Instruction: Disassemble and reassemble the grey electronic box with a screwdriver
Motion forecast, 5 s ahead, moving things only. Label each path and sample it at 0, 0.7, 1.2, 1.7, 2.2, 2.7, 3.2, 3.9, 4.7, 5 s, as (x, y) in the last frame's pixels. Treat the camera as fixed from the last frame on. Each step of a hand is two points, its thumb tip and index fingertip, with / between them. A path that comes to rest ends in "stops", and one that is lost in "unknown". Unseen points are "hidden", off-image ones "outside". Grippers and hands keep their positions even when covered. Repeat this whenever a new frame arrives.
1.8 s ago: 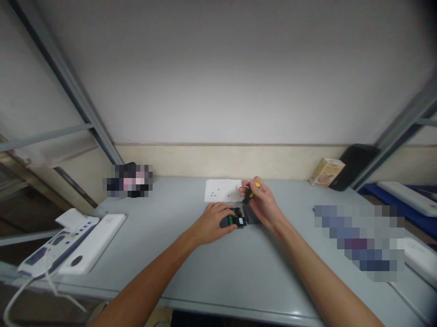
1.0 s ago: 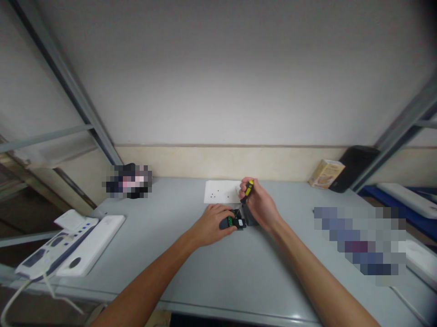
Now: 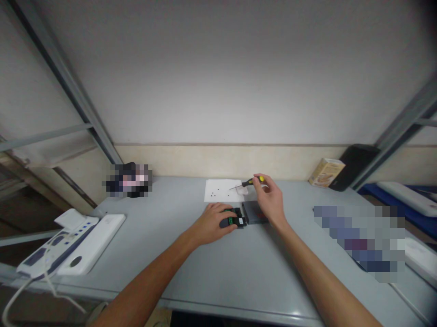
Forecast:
black and yellow screwdriver: (248, 183) (245, 186) (242, 187) (242, 188) (242, 188) (240, 191) (239, 192) (225, 193) (230, 194) (227, 193)
left hand: (236, 226)/(239, 217) (221, 201)/(221, 198) (220, 201)/(221, 201) (221, 202)/(223, 202) (223, 204)/(225, 200) (217, 200)/(218, 207) (220, 202)/(222, 210) stops
right hand: (255, 177)/(254, 176) (257, 176)/(253, 177) (253, 177)/(249, 179) (252, 178)/(248, 179) (251, 178)/(248, 179) (245, 183)/(243, 183) (242, 185)/(241, 185) (224, 186)/(223, 185) (224, 184)/(226, 187) (231, 180)/(224, 183)

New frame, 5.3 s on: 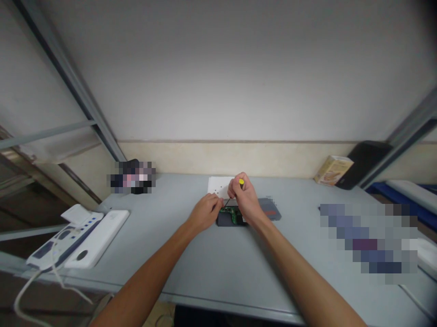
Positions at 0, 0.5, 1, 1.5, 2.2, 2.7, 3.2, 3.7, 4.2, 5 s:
right hand: (236, 177)/(234, 182) (231, 178)/(234, 180) (233, 176)/(236, 180) (237, 174)/(229, 180) (232, 174)/(224, 177) (239, 171)/(227, 174) (241, 171)/(230, 176) (226, 180)/(227, 184) (232, 178)/(236, 181) (233, 175)/(229, 181)

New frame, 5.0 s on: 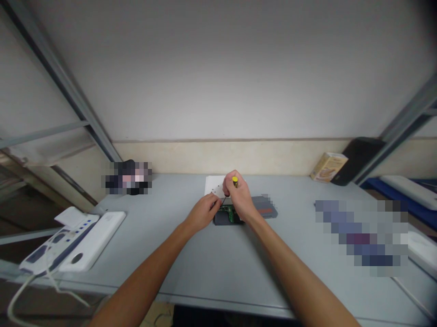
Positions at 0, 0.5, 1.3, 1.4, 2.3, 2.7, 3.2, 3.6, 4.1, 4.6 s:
right hand: (229, 173)/(225, 179) (224, 176)/(225, 182) (228, 173)/(226, 181) (226, 174)/(225, 182) (230, 172)/(223, 175) (226, 174)/(228, 177) (227, 174)/(222, 177) (225, 174)/(213, 175) (228, 175)/(228, 177) (225, 178)/(230, 181)

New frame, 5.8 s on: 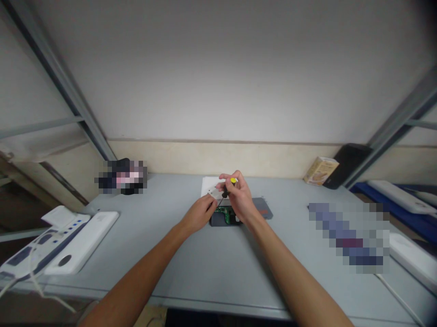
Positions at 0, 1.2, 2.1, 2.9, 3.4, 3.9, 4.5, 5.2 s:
right hand: (226, 179)/(230, 181) (229, 176)/(228, 181) (238, 170)/(228, 174) (227, 177)/(228, 180) (224, 179)/(228, 180) (225, 177)/(224, 181) (216, 187)/(221, 189) (218, 184)/(221, 185)

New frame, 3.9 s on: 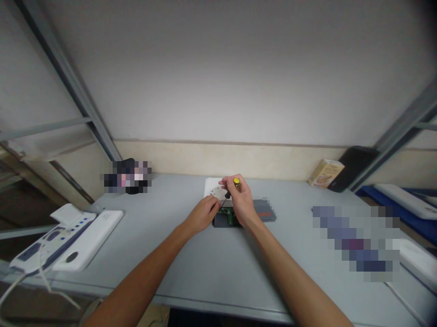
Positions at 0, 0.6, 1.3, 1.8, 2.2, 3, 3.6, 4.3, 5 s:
black and yellow screwdriver: (229, 193) (228, 195) (226, 195) (227, 195) (227, 195) (230, 191) (231, 193) (230, 191) (271, 184)
right hand: (229, 179)/(228, 182) (220, 188)/(224, 190) (222, 185)/(225, 186) (224, 183)/(228, 184) (224, 183)/(229, 185) (237, 176)/(229, 178) (240, 174)/(230, 176) (238, 175)/(229, 176) (278, 164)/(282, 167)

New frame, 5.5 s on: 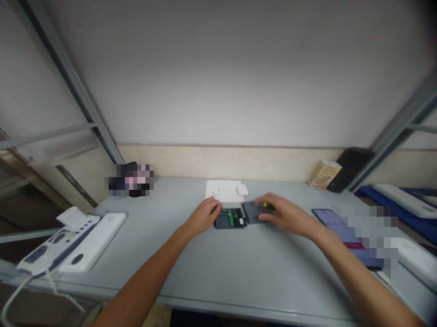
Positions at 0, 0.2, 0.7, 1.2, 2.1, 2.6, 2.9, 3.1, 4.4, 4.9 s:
black and yellow screwdriver: (268, 206) (268, 209) (269, 209) (268, 210) (263, 208) (258, 215) (257, 215) (256, 215) (244, 215) (265, 191)
grey box cover: (257, 213) (258, 212) (258, 212) (257, 213) (248, 209) (242, 215) (242, 215) (242, 216) (231, 216) (236, 216)
left hand: (222, 205)/(223, 212) (223, 206)/(225, 212) (222, 206)/(224, 212) (222, 206)/(223, 213) (228, 220)/(228, 204) (227, 232)/(228, 206) (228, 232)/(228, 206) (228, 232)/(229, 205) (224, 230)/(226, 208) (228, 219)/(228, 211)
right hand: (261, 214)/(255, 204) (265, 222)/(255, 206) (267, 221)/(256, 208) (268, 222)/(255, 209) (253, 213)/(246, 204) (249, 225)/(240, 210) (250, 228)/(240, 212) (249, 228)/(241, 213) (235, 226)/(228, 209) (282, 175)/(273, 177)

